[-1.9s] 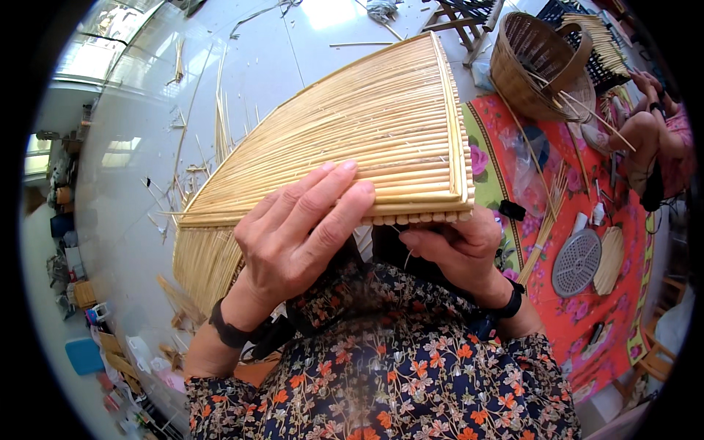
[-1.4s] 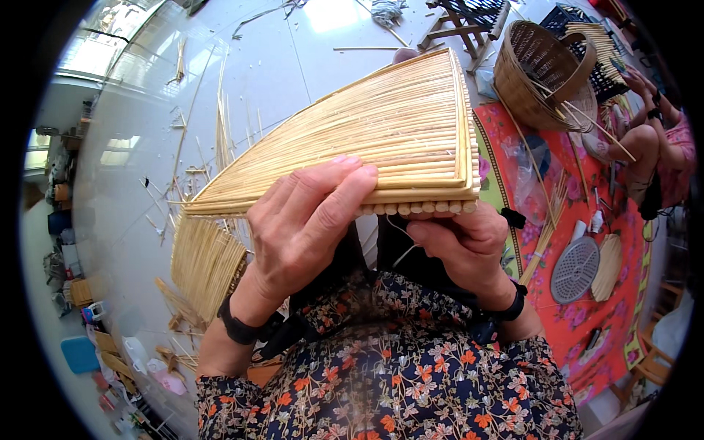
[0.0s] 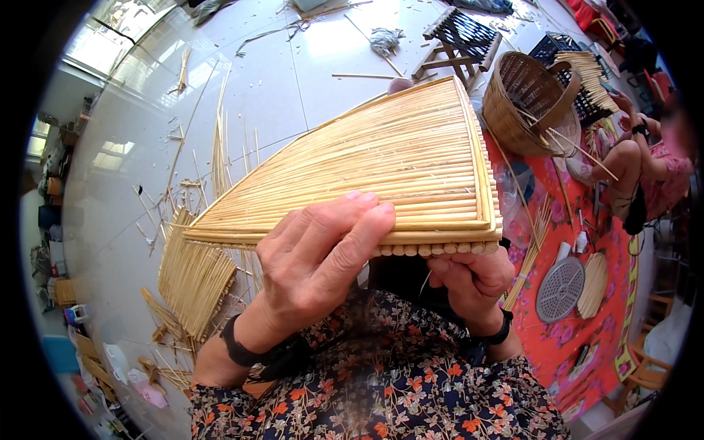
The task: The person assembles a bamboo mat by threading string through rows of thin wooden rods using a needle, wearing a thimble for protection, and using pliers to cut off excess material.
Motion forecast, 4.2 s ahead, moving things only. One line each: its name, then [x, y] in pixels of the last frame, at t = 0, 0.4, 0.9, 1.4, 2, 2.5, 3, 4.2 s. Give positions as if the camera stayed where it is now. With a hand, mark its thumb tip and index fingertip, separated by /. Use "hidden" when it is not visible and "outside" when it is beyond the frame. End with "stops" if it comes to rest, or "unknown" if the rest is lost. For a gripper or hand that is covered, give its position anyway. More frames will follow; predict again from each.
bamboo rod mat: [363, 167] [364, 171] [365, 177] [367, 179] [370, 180] [369, 182] [368, 185] [353, 181]
metal needle: hidden hidden hidden hidden hidden [436, 286] hidden [421, 256]
left hand: [366, 234]/[382, 206] [369, 241]/[386, 212] [375, 251]/[392, 221] [377, 256]/[393, 227] [382, 262]/[401, 239] [388, 266]/[405, 248] [396, 266]/[413, 247] [391, 264]/[408, 250]
right hand: [426, 259]/[423, 246] [426, 257]/[424, 246] [431, 257]/[426, 247] [435, 269]/[429, 255] [433, 273]/[422, 261] [435, 281]/[439, 242] [435, 267]/[435, 232] [431, 275]/[431, 268]

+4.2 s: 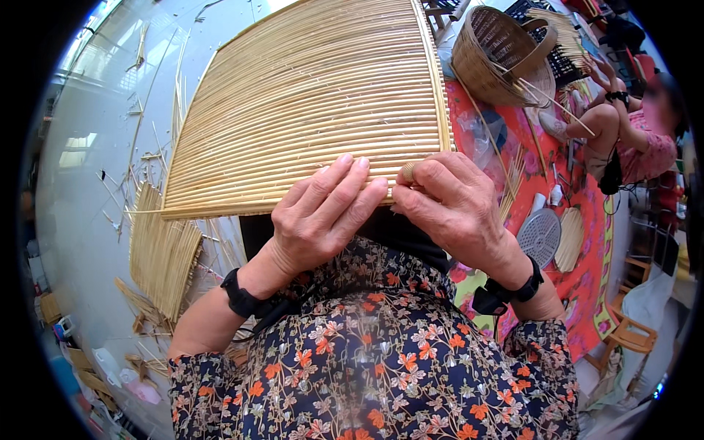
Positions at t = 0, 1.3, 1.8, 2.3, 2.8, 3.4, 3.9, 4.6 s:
metal needle: [394, 184] [388, 210] hidden hidden hidden [395, 187] [390, 185] [405, 187]
left hand: [361, 198]/[379, 180] [372, 218]/[379, 189] [386, 211]/[394, 200] [389, 204]/[386, 200] [387, 201]/[390, 191] [388, 190]/[385, 180] [385, 190]/[385, 174] [358, 194]/[377, 180]
right hand: [407, 205]/[407, 196] [411, 181]/[444, 134] [413, 173]/[442, 130] [413, 166]/[440, 125] [411, 160]/[434, 121] [412, 156]/[425, 124] [397, 189]/[398, 175] [418, 191]/[419, 186]

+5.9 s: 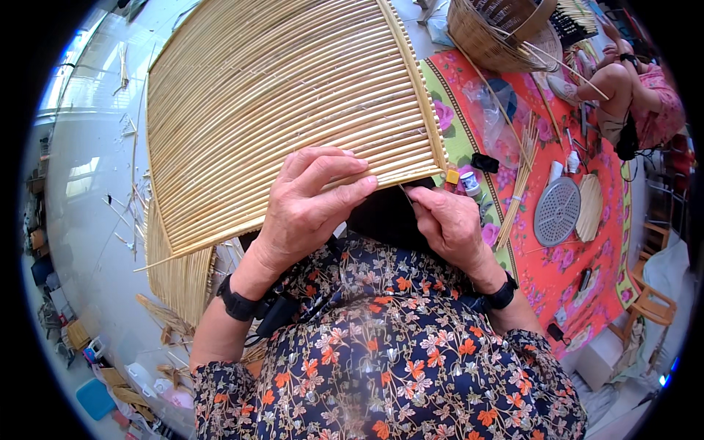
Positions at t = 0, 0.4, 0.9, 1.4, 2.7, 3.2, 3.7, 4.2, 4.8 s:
bamboo rod mat: [290, 110] [288, 109] [279, 109] [279, 106] [267, 110] [263, 115] [266, 119] [272, 138] [285, 150]
metal needle: [404, 190] [402, 188] [397, 181] [399, 184] [381, 171] [360, 119] [360, 113] [377, 170] [410, 211]
thin white string: [409, 201] [408, 202] [406, 204] [404, 205] [401, 194] [370, 160] [372, 159] hidden hidden
left hand: [355, 196]/[375, 180] [353, 195]/[375, 181] [357, 193]/[372, 183] [357, 195]/[372, 183] [363, 188]/[372, 180] [358, 190]/[369, 178] [360, 194]/[374, 184] [344, 227]/[364, 209] [349, 236]/[362, 218]
right hand: [417, 206]/[411, 189] [418, 208]/[412, 189] [408, 195]/[406, 179] [409, 198]/[411, 189] [389, 161]/[403, 158] [365, 137]/[370, 137] [365, 131]/[364, 133] [404, 172]/[384, 166] [432, 214]/[443, 208]

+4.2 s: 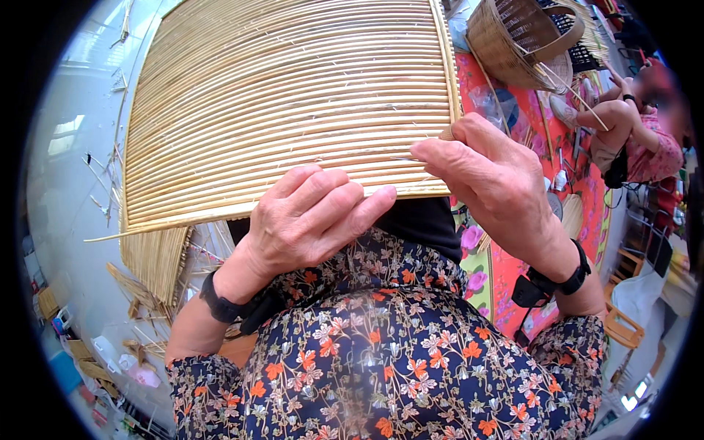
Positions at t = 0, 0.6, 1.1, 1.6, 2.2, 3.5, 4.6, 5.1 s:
bamboo rod mat: [295, 101] [308, 117] [309, 117] [303, 118] [279, 88] [272, 80] [282, 74] [286, 74]
metal needle: [411, 155] [435, 203] [434, 208] [411, 209] [385, 165] [438, 67] [430, 77] hidden
left hand: [357, 211]/[385, 194] [365, 221]/[384, 203] [362, 225]/[381, 204] [355, 228]/[374, 202] [330, 184]/[337, 155] [367, 101]/[340, 60] [373, 107]/[352, 62] [371, 100]/[349, 66]
right hand: [438, 162]/[423, 152] [455, 209]/[470, 205] [462, 221]/[473, 215] [441, 224]/[437, 212] [412, 144]/[403, 147] [460, 46]/[449, 58] [448, 76]/[437, 64] [465, 80]/[444, 72]

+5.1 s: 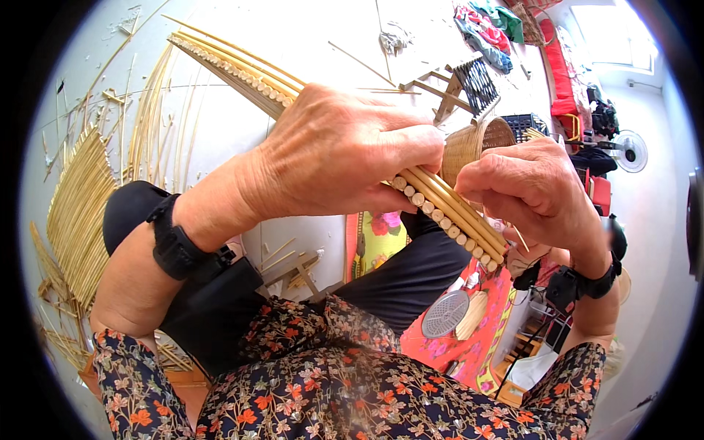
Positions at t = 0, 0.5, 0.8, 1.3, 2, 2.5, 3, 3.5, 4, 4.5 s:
bamboo rod mat: [352, 141] [351, 142] [353, 143] [344, 148] [350, 155] [353, 154] [355, 150] [347, 150] [345, 157] [386, 180]
metal needle: hidden hidden hidden [444, 209] hidden hidden hidden [437, 201] [444, 219] [423, 238]
thin white string: hidden hidden hidden hidden hidden hidden hidden hidden [455, 220] [435, 243]
left hand: [402, 191]/[418, 164] [402, 192]/[416, 166] [404, 193]/[418, 169] [397, 196]/[407, 177] [395, 202]/[414, 183] [400, 202]/[416, 182] [397, 201]/[417, 176] [395, 197]/[407, 175] [380, 202]/[396, 182] [369, 228]/[374, 204]
right hand: [475, 199]/[468, 191] [467, 203]/[454, 189] [469, 210]/[454, 197] [455, 212]/[454, 208] [473, 214]/[458, 209] [476, 219]/[467, 203] [473, 216]/[462, 201] [460, 214]/[449, 201] [475, 213]/[470, 205] [459, 241]/[453, 228]

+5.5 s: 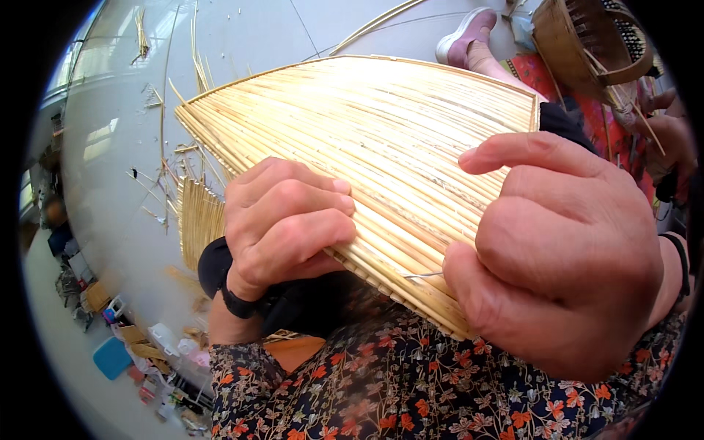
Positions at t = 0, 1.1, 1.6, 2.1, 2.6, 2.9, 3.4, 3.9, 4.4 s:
bamboo rod mat: [385, 154] [381, 141] [382, 141] [374, 144] [333, 150] [297, 144] [289, 125] [295, 123] [300, 125]
metal needle: [425, 275] [414, 269] [418, 263] [411, 263] [408, 211] [423, 167] [413, 158] [430, 162] [429, 160]
thin white string: [420, 280] [418, 283] [422, 275] [415, 276] [427, 218] hidden hidden hidden hidden
left hand: [373, 239]/[348, 214] [371, 244]/[349, 222] [367, 250]/[345, 225] [370, 237]/[344, 214] [371, 208]/[336, 179] [357, 168]/[332, 151] [361, 154]/[331, 134] [367, 154]/[340, 137] [371, 144]/[342, 134]
right hand: [475, 276]/[472, 253] [471, 274]/[473, 252] [469, 272]/[471, 250] [459, 270]/[464, 246] [476, 220]/[430, 190] [486, 175]/[427, 158] [454, 148]/[423, 148] [458, 148]/[429, 139] [454, 141]/[432, 136]

